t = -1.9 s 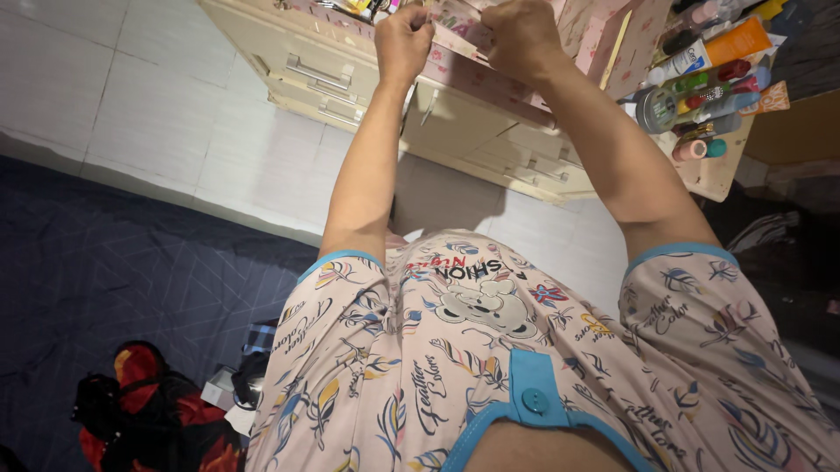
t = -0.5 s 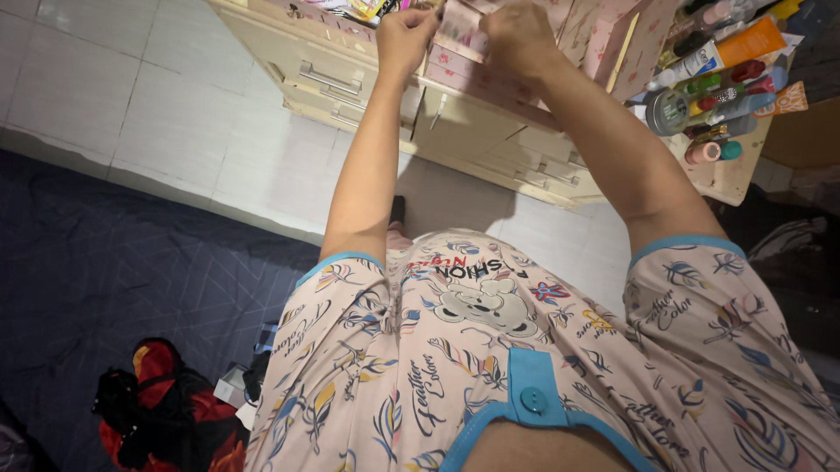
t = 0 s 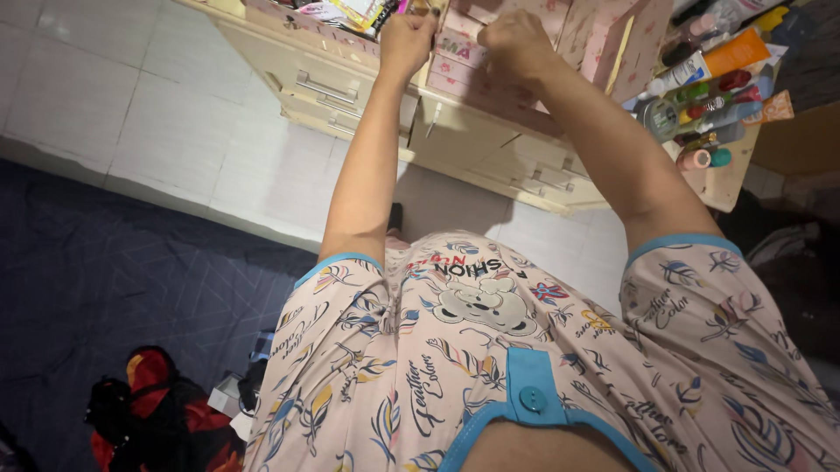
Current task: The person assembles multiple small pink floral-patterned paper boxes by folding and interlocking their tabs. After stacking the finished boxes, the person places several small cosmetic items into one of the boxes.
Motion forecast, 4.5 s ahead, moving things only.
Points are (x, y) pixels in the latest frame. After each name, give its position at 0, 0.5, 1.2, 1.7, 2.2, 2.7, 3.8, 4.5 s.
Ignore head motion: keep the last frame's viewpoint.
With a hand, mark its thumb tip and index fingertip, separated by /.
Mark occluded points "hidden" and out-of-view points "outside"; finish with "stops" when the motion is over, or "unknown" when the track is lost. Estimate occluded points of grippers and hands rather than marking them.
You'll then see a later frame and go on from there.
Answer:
pink floral desktop organizer: (545, 52) (546, 41) (518, 7) outside (505, 3) (486, 3) outside outside
flat pink floral panel: hidden hidden outside outside outside outside outside (503, 26)
left hand: (434, 23)/(432, 40) (480, 44)/(477, 3) (527, 64)/(515, 57) (523, 54)/(518, 54) (519, 64)/(518, 62) outside outside (481, 73)/outside
right hand: (498, 62)/(493, 52) (609, 11)/(615, 7) (536, 78)/(541, 76) (539, 89)/(543, 79) (536, 99)/(546, 79) (543, 84)/(552, 63) (643, 17)/(652, 19) outside

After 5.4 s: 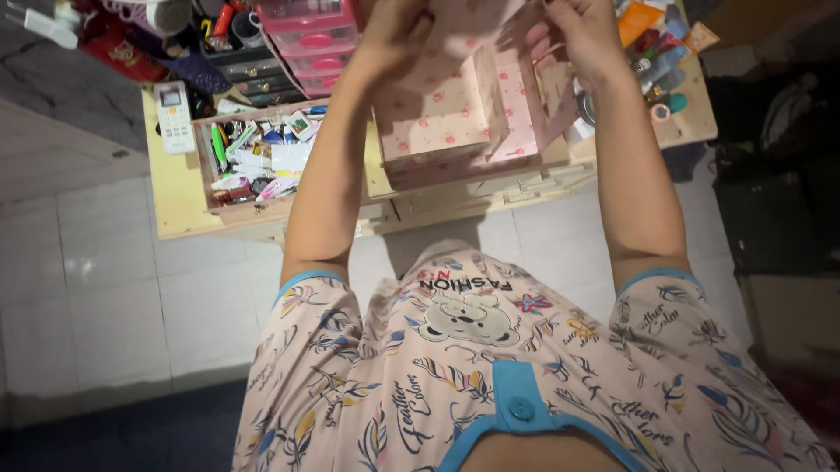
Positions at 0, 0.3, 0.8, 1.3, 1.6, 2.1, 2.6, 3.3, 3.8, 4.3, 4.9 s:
pink floral desktop organizer: (466, 98) (466, 98) (466, 98) (466, 98) (477, 101) (510, 93) (521, 105) (469, 120) (437, 104) stops
flat pink floral panel: (472, 20) (499, 48) (548, 23) (520, 65) (514, 71) (520, 78) (526, 84) (497, 83) (487, 59) (493, 63) (488, 66)
left hand: (425, 19)/(430, 17) (465, 4)/(476, 11) (494, 33)/(506, 19) (442, 91)/(449, 50) (456, 92)/(451, 83) (460, 105)/(468, 100) (458, 111)/(463, 101) (464, 105)/(454, 91) (491, 100)/(488, 63) (495, 101)/(484, 69) (494, 103)/(481, 72)
right hand: (551, 7)/(539, 17) (550, 32)/(547, 28) (567, 42)/(569, 33) (541, 74)/(544, 39) (527, 74)/(530, 45) (523, 78)/(520, 50) (516, 81)/(516, 52) (502, 70)/(509, 44) (496, 63)/(508, 44) (526, 87)/(518, 59) (521, 89)/(513, 76)

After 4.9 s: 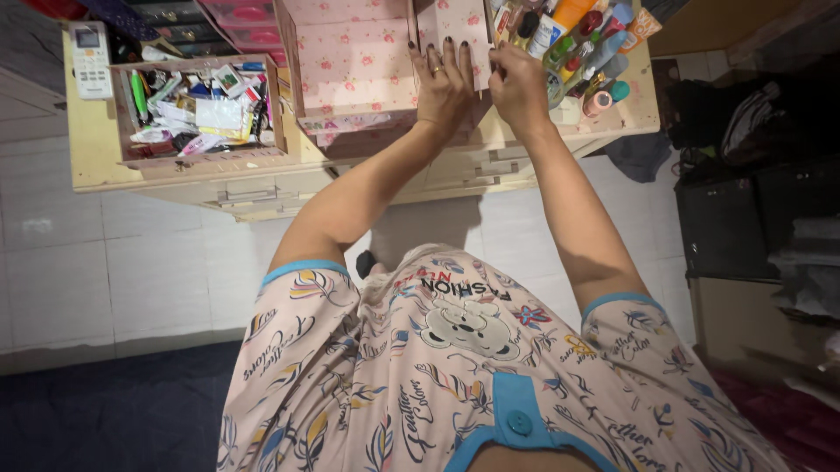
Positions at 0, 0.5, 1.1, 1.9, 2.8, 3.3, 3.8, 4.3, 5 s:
pink floral desktop organizer: (390, 66) (388, 66) (389, 68) (387, 70) (375, 36) (368, 55) (373, 54) (385, 76) (400, 67)
flat pink floral panel: (459, 37) (452, 41) (443, 47) (437, 41) (425, 41) (425, 41) (425, 41) (440, 66) (462, 61)
left hand: (470, 81)/(460, 44) (459, 79)/(460, 48) (462, 80)/(458, 50) (457, 66)/(446, 48) outside outside outside outside outside
right hand: (497, 69)/(491, 53) (495, 80)/(484, 68) (496, 71)/(493, 37) (491, 72)/(487, 52) (466, 87)/(493, 25) (442, 89)/(436, 76) (450, 130)/(450, 125) (444, 115)/(452, 85) (472, 104)/(469, 109)

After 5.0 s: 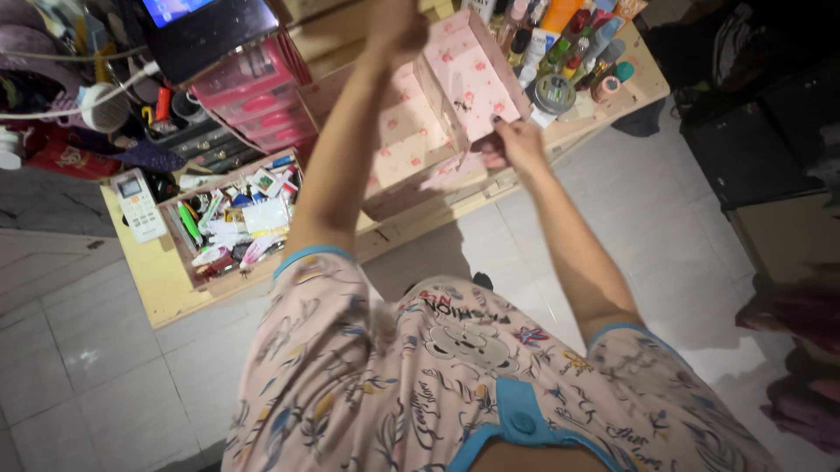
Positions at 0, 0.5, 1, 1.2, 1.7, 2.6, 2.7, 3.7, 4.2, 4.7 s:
pink floral desktop organizer: (420, 111) (416, 105) (425, 48) (415, 34) (416, 32) (419, 15) (418, 15) (387, 91) stops
flat pink floral panel: (479, 89) (454, 10) stops
pink drawer full of small cosmetics: (239, 223) (239, 223) (239, 223) (239, 223) (239, 223) (239, 223) (239, 223) (263, 238) (264, 236) (305, 213)
left hand: (411, 34)/(415, 16) (352, 143)/(323, 121) (334, 93)/(317, 75) (324, 65)/(303, 45) (335, 59)/(301, 38) (396, 74)/(370, 52) (395, 72)/(369, 51) (209, 291)/(196, 292) (205, 286)/(207, 286) (237, 252)/(237, 255)
right hand: (496, 123)/(494, 128) (510, 66)/(514, 58) outside outside outside outside outside (329, 207)/(331, 194) (339, 204)/(342, 194) (390, 191)/(385, 176)

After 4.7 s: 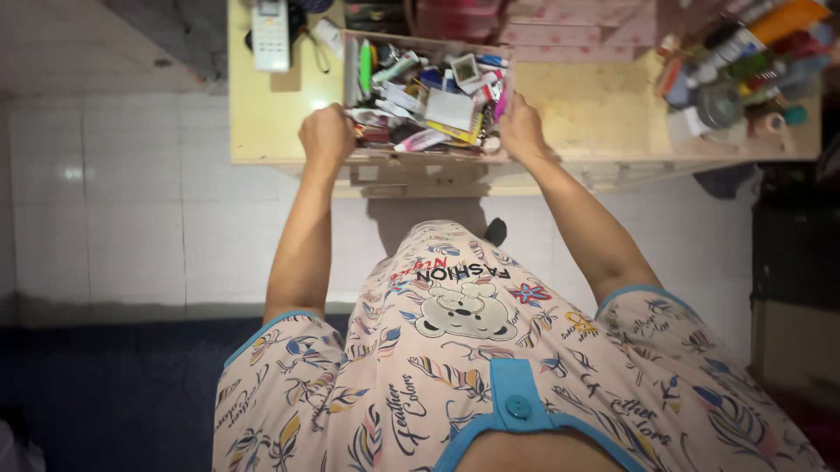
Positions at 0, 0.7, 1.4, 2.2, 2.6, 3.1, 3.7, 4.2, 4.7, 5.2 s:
pink drawer full of small cosmetics: (428, 100) (539, 93) (534, 80) (529, 61) (534, 56) (532, 46) (531, 48) (536, 34) stops
small orange and white packet: (667, 72) (667, 72) (667, 72) (667, 72) (667, 72) (667, 72) (667, 72) (667, 72) outside outside
left hand: (344, 117)/(341, 121) (472, 100)/(467, 105) (481, 96)/(472, 96) (479, 79)/(457, 39) (489, 63)/(472, 11) (485, 40)/(465, 25) (478, 34)/(470, 24) (519, 47)/(522, 40) (531, 56)/(533, 49) (532, 58)/(536, 54)
right hand: (509, 112)/(509, 96) (616, 103)/(619, 89) (615, 74)/(621, 52) (611, 78)/(630, 37) (607, 68)/(643, 19) (606, 40)/(634, 9) (616, 48)/(625, 37) (656, 40)/(661, 24) (642, 20)/(661, 6) (631, 44)/(641, 31)

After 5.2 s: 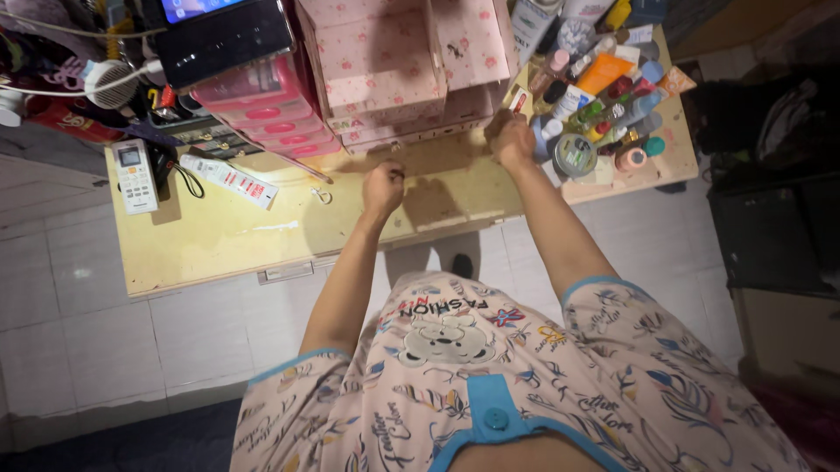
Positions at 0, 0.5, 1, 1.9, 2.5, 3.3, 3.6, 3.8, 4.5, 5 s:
small orange and white packet: (516, 101) (448, 173) (434, 198) (420, 164) (418, 131) hidden hidden hidden hidden hidden
left hand: (398, 173)/(403, 167) (456, 160)/(458, 159) (441, 178)/(446, 178) (427, 156)/(427, 151) (421, 144)/(412, 143) (434, 83)/(414, 68) (451, 97)/(432, 62) (447, 92)/(430, 57) (442, 87)/(424, 37) (449, 158)/(431, 125)
right hand: (498, 134)/(504, 120) (456, 211)/(446, 186) (449, 182)/(459, 173) (442, 168)/(442, 161) (438, 134)/(442, 126) (475, 100)/(473, 92) (474, 78)/(466, 68) (480, 75)/(472, 66) (496, 102)/(487, 84) (538, 138)/(545, 111)

